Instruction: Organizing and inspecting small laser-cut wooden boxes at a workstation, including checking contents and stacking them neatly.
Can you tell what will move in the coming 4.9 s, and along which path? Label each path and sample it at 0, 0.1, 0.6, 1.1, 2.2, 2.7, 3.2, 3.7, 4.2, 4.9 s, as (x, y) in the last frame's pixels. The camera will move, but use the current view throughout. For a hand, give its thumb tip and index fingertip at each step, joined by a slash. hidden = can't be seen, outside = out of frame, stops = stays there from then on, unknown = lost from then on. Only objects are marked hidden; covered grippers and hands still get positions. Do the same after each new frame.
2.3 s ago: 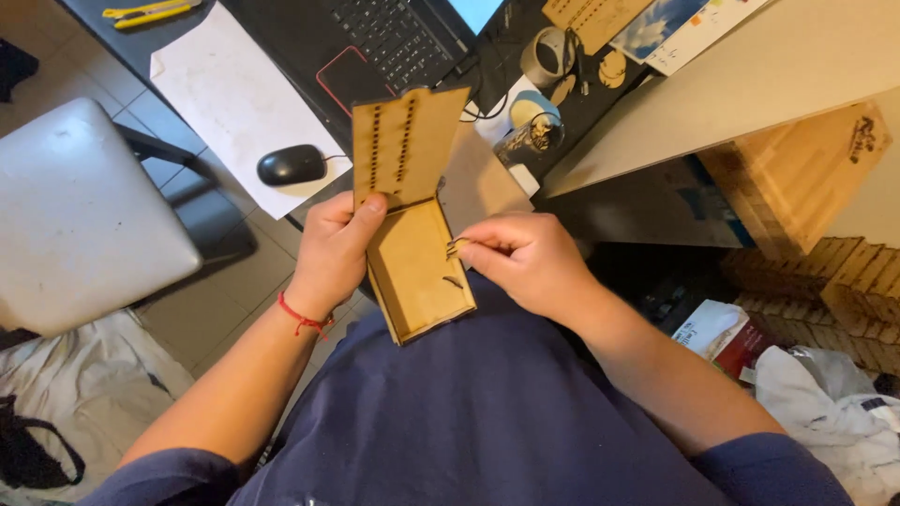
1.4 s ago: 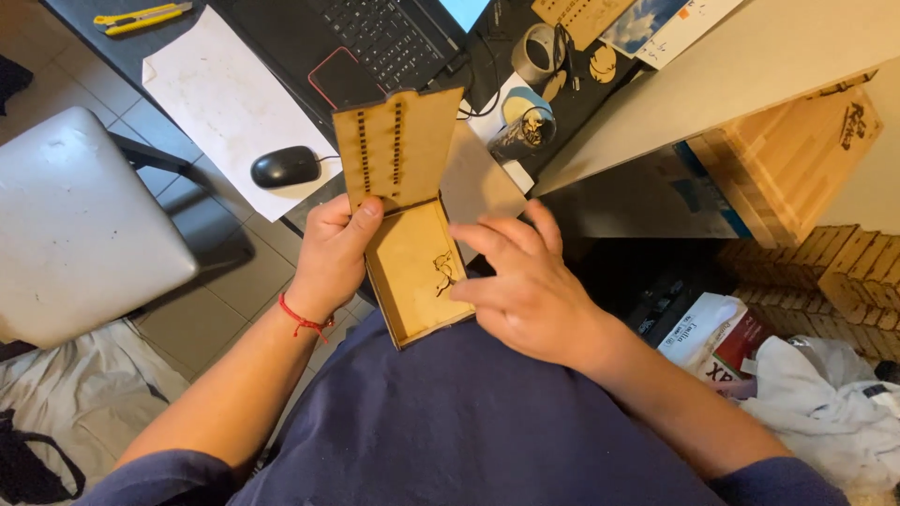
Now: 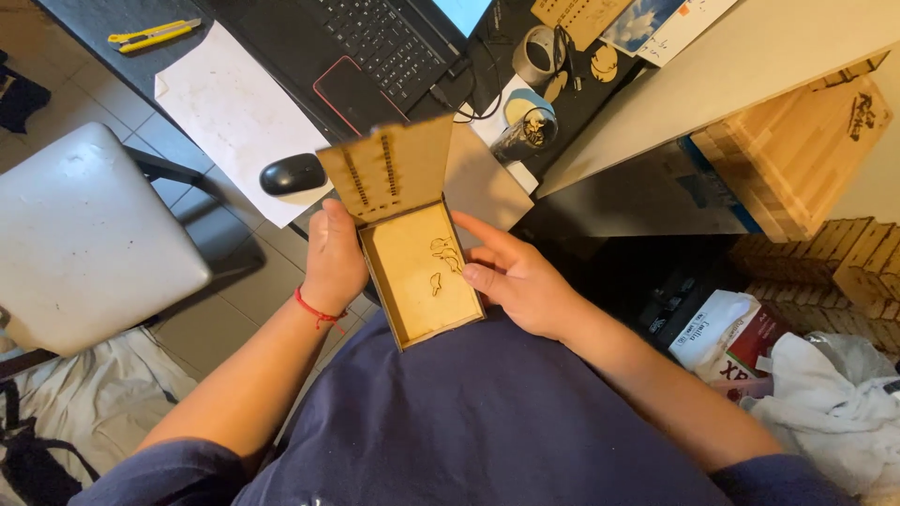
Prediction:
laser-cut wooden box with hinged lid: (415, 253) (415, 253) (426, 251) (425, 235) (469, 221) (504, 239) (632, 266) (739, 256) (817, 218) outside
left hand: (323, 192)/(399, 201) (324, 202)/(398, 207) (353, 214)/(379, 184) (382, 243)/(374, 171) (458, 256)/(446, 170) (498, 291)/(501, 197) (584, 294)/(596, 220) (713, 220)/(722, 188) (837, 112)/(818, 106) outside
right hand: (466, 269)/(458, 215) (464, 268)/(455, 216) (463, 253)/(459, 202) (481, 242)/(472, 200) (492, 278)/(521, 192) (532, 263)/(560, 193) (680, 267)/(701, 220) (829, 252)/(817, 196) (874, 225)/(835, 185) outside

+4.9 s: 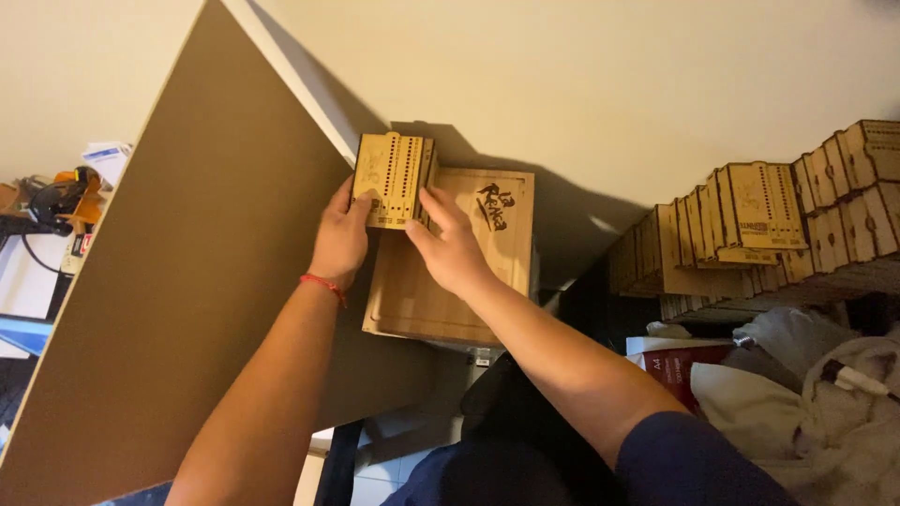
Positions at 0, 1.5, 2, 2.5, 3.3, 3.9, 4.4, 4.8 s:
laser-cut wooden box with hinged lid: (764, 205) (764, 205) (767, 200) (759, 202) outside outside outside outside
left hand: (375, 192)/(369, 173) (341, 240)/(331, 213) unknown
right hand: (405, 220)/(418, 189) (505, 229)/(521, 190) (771, 235)/(752, 247) (776, 244)/(790, 247) outside outside outside outside

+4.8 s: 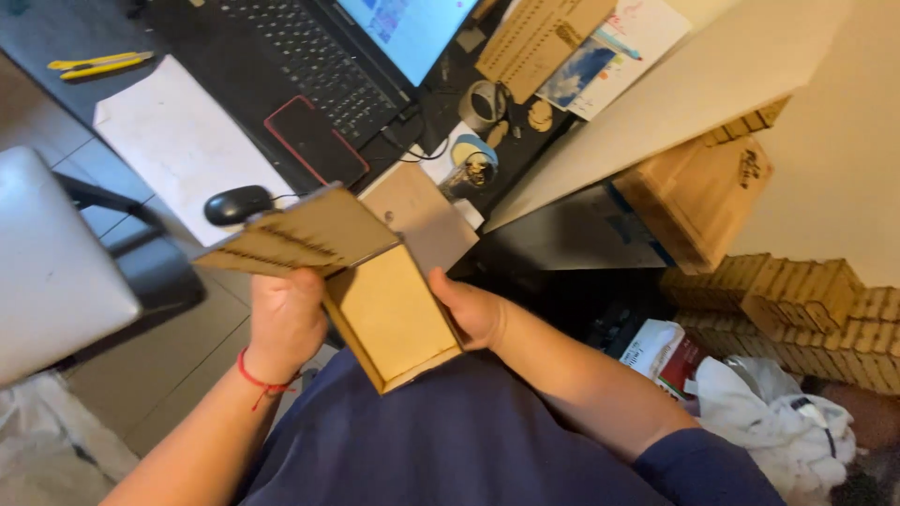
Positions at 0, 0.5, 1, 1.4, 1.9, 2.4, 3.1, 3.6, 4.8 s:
laser-cut wooden box with hinged lid: (373, 295) (319, 311) (301, 316) (302, 315) (301, 319) (298, 322) (300, 317) (305, 310) (323, 285)
left hand: (321, 261)/(346, 244) (253, 285)/(278, 294) (230, 295)/(259, 301) (231, 295)/(255, 316) (226, 296)/(245, 331) (222, 298)/(251, 321) (223, 298)/(252, 319) (226, 286)/(259, 292) (300, 240)/(314, 270)
right hand: (439, 267)/(382, 306) (478, 189)/(481, 169) (467, 201)/(470, 175) (464, 197)/(469, 170) (465, 197)/(470, 173) (462, 196)/(468, 180) (461, 190)/(465, 177) (471, 190)/(468, 179) (352, 303)/(343, 302)

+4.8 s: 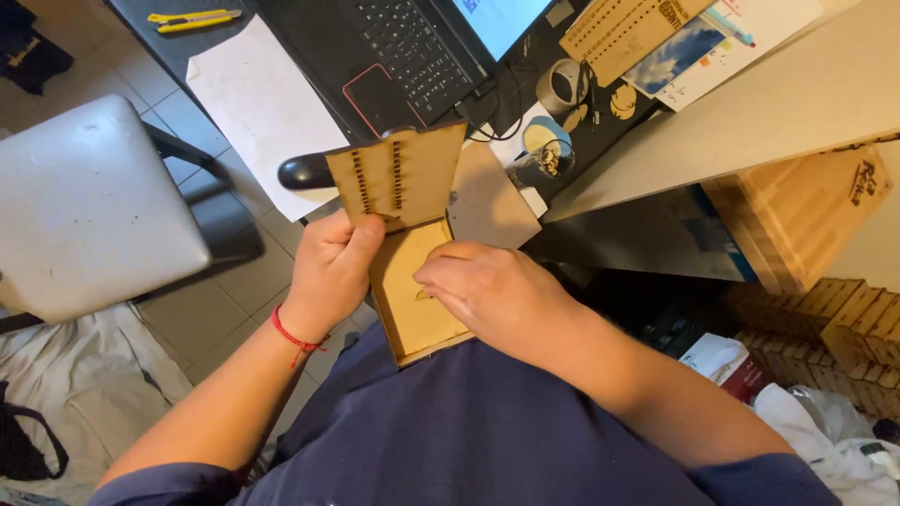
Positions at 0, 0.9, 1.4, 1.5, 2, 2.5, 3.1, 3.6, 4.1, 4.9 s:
laser-cut wooden box with hinged lid: (413, 264) (389, 272) (388, 270) (389, 269) (406, 265) (412, 262) (413, 289) (430, 256) (494, 226) (743, 286)
left hand: (380, 212)/(388, 243) (339, 229)/(351, 264) (338, 222)/(360, 251) (339, 225)/(358, 252) (360, 212)/(377, 245) (344, 212)/(372, 245) (378, 271)/(412, 232) (376, 238)/(441, 186) (497, 275)/(496, 210) (750, 292)/(752, 258)
right hand: (426, 283)/(416, 280) (552, 169)/(545, 161) (553, 167)/(547, 162) (555, 161)/(551, 157) (485, 258)/(485, 245) (493, 271)/(487, 263) (553, 178)/(552, 167) (478, 255)/(469, 206) (535, 255)/(561, 191) (832, 299)/(853, 265)

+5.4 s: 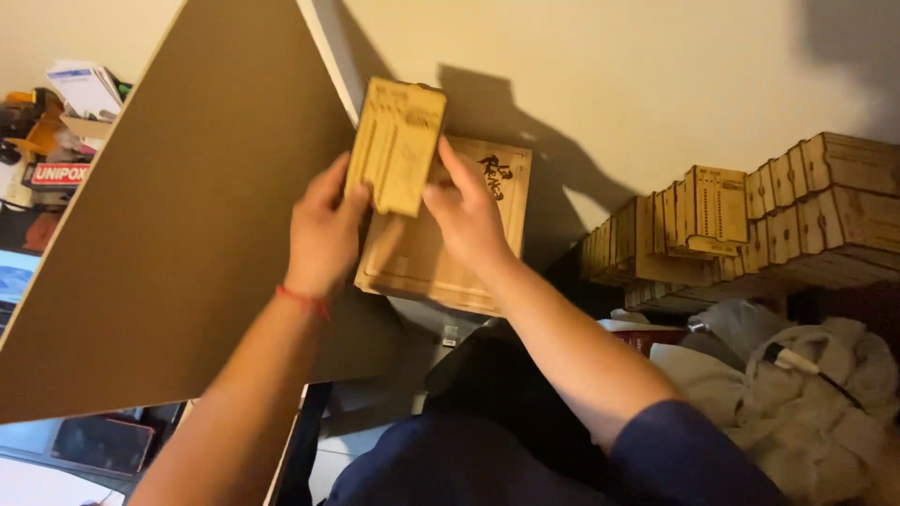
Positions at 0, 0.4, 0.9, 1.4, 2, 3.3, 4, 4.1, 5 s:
laser-cut wooden box with hinged lid: (397, 146) (407, 103) (409, 106) (407, 111) (415, 111) stops
laser-cut wooden box with hinged lid: (717, 205) (717, 205) (717, 205) (717, 205) (717, 205) (717, 205) (714, 203) (705, 207) outside
left hand: (364, 184)/(349, 153) (389, 113)/(378, 99) (395, 117)/(386, 109) (382, 125)/(372, 115) (416, 203)/(374, 168) (410, 266)/(381, 218) (371, 362)/(365, 335) (395, 359)/(392, 333) outside
right hand: (424, 187)/(443, 138) (426, 135)/(441, 102) (427, 128)/(440, 103) (431, 138)/(444, 112) (430, 207)/(426, 199) (677, 248)/(690, 239) (733, 232)/(736, 240) (729, 230)/(739, 249) outside

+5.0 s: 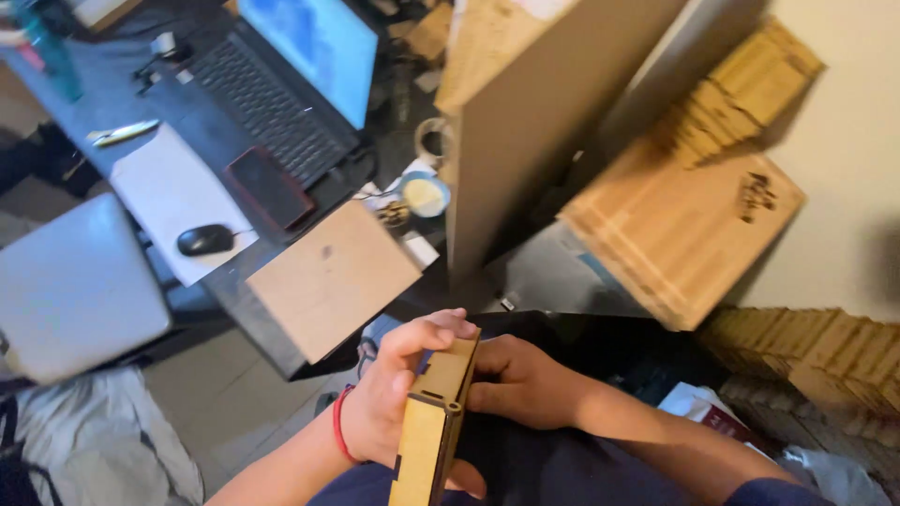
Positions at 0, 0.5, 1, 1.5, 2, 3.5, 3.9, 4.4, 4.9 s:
laser-cut wooden box with hinged lid: (436, 419) (210, 355) (217, 332) (175, 333) (166, 336) (166, 315) (158, 320) (145, 325) (132, 326)
small wooden cut-out pieces: hidden hidden hidden hidden hidden (165, 341) (184, 344) (179, 350) (162, 346)
left hand: (470, 494)/(408, 381) (213, 413)/(261, 348) (182, 384)/(240, 334) (134, 335)/(185, 298) (135, 335)/(170, 301) (145, 307)/(165, 273) (138, 312)/(160, 279) (124, 322)/(150, 288) (109, 320)/(132, 289)
right hand: (461, 399)/(455, 402) (251, 386)/(250, 395) (163, 262)/(152, 249) (379, 224)/(378, 220) (391, 221)/(387, 231) (170, 330)/(163, 331) (362, 201)/(363, 192) (392, 220)/(394, 212) (381, 211)/(390, 212)

